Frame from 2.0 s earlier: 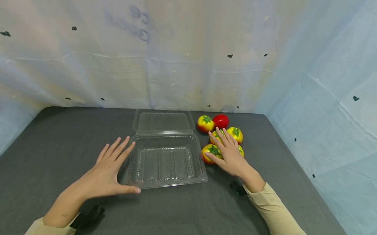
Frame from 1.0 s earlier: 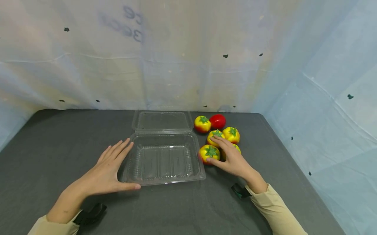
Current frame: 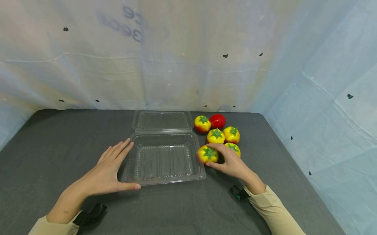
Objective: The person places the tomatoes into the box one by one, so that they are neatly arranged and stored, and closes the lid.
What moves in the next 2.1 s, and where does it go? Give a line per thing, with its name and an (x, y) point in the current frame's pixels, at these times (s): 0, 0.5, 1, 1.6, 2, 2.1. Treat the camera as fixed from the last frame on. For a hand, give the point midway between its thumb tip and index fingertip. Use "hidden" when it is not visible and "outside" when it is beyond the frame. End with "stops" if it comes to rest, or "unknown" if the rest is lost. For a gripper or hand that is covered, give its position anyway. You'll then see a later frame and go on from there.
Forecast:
yellow-red tomato with green top: (208, 155) (208, 155) (211, 151) (212, 148) (211, 143) (210, 142)
right hand: (205, 156) (205, 156) (207, 152) (209, 149) (208, 145) (207, 144)

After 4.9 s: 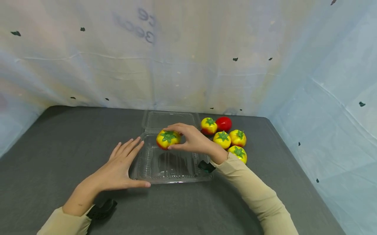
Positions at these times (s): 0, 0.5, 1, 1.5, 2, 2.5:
yellow-red tomato with green top: (168, 139) (161, 143) (156, 148) stops
right hand: (164, 140) (156, 144) (150, 150) (150, 150) (152, 149) (157, 144)

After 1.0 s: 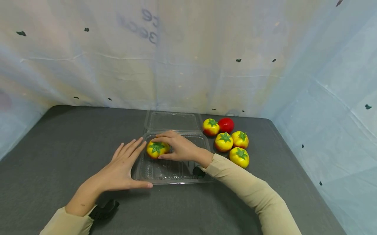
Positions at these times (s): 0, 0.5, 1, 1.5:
right hand: (152, 150) (153, 150) (154, 150) (160, 144)

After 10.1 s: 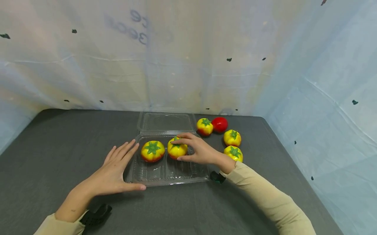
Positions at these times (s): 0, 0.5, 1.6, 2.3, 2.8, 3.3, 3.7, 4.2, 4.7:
right hand: (173, 152) (172, 154) (172, 153) (187, 147) (201, 146) (211, 147) (217, 149) (222, 152) (225, 155)

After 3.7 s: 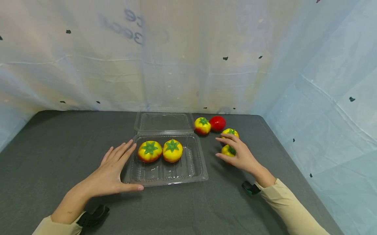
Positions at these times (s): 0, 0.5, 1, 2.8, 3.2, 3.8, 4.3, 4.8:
yellow-red tomato with green top: (229, 153) (229, 153) (230, 155) (227, 153) (222, 149) (216, 142) (207, 139) (197, 138)
right hand: (215, 148) (220, 151) (223, 154) (222, 155) (217, 152) (211, 145) (204, 143) (195, 143)

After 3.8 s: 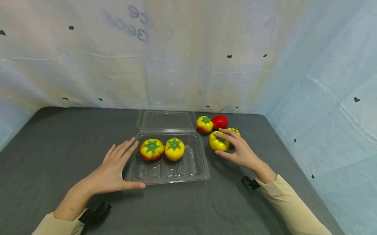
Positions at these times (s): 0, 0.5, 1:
yellow-red tomato with green top: (219, 142) (211, 139) (202, 138)
right hand: (213, 145) (206, 142) (197, 142)

